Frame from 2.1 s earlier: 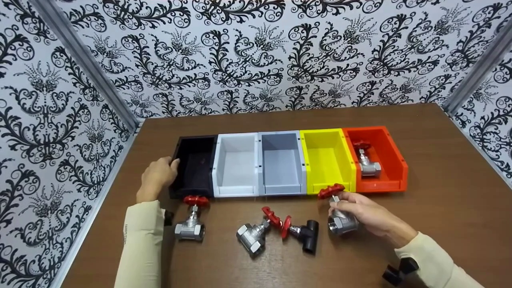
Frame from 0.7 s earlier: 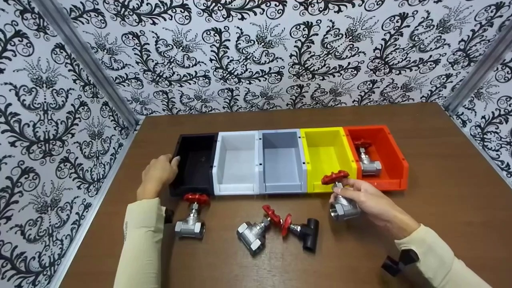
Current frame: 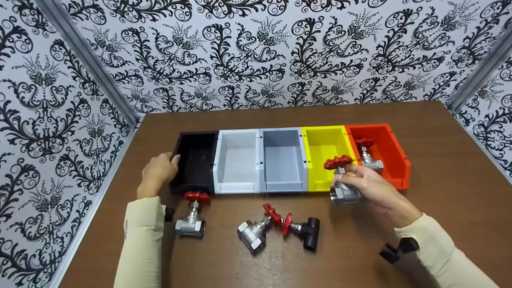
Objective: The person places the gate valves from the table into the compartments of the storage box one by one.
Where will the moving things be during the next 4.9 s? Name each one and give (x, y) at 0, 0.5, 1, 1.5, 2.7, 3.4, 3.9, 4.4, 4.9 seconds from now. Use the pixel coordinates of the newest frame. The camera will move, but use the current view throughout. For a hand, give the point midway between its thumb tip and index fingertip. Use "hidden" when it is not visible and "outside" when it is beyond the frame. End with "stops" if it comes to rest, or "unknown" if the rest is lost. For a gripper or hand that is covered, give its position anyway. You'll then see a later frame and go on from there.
silver gate valve with red handwheel: (343, 182) (342, 176) (342, 171) (339, 170) (331, 166) (328, 164) (327, 163) stops
right hand: (336, 179) (336, 172) (337, 164) (335, 162) (327, 159) (324, 160) (322, 159) (323, 155) (322, 155)

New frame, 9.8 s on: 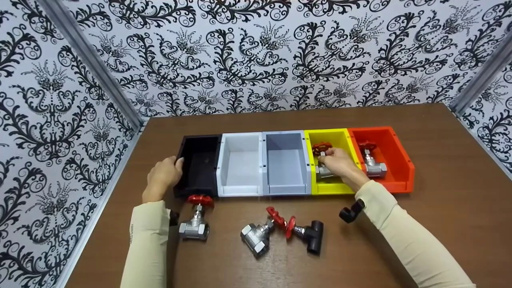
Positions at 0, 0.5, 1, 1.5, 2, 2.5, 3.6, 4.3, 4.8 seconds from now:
left hand: (181, 162) (181, 162) (181, 163) (180, 161) (180, 160) (180, 160) (180, 160) (180, 169) (180, 172)

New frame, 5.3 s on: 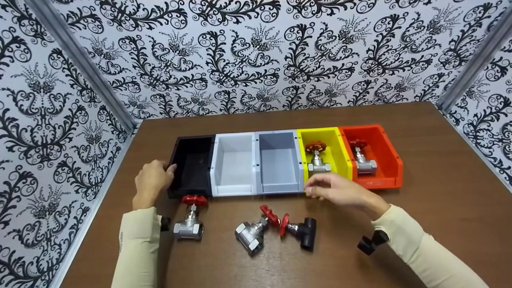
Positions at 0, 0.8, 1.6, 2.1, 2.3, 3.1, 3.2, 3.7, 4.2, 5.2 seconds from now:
black gate valve with red handwheel: (300, 230) (300, 230) (300, 230) (300, 230) (300, 230) (301, 231) (301, 231) (302, 230) (301, 223) (299, 219)
right hand: (306, 194) (296, 211) (294, 216) (294, 220) (293, 226) (297, 232) (297, 232) (296, 230) (293, 220) (292, 215)

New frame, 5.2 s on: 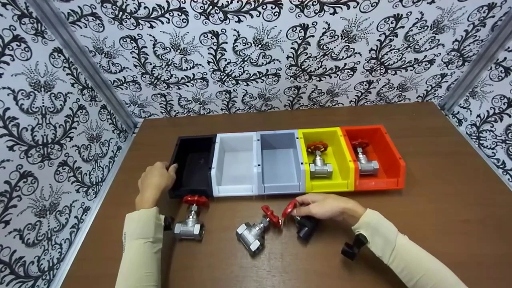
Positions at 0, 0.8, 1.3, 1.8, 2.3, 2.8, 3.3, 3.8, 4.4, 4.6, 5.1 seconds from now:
black gate valve with red handwheel: (301, 220) (301, 217) (302, 212) (302, 208) (300, 203) (298, 199) (296, 194) (293, 190) (291, 186) (289, 184) (287, 181)
right hand: (293, 216) (294, 213) (295, 208) (295, 204) (293, 198) (292, 193) (290, 190) (289, 186) (287, 181) (287, 179) (287, 174)

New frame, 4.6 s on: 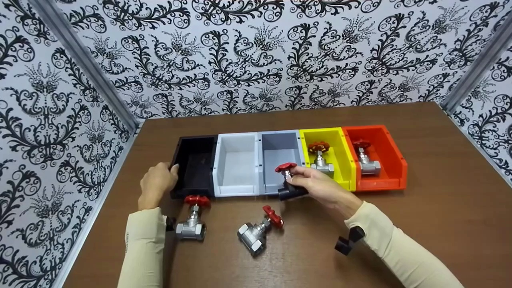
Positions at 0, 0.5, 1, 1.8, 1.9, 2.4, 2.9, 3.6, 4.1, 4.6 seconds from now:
black gate valve with red handwheel: (290, 184) (288, 181) (287, 177) (283, 171) (282, 171) (279, 167) stops
right hand: (289, 179) (289, 174) (288, 170) (282, 168) (282, 168) (283, 161) (277, 162) stops

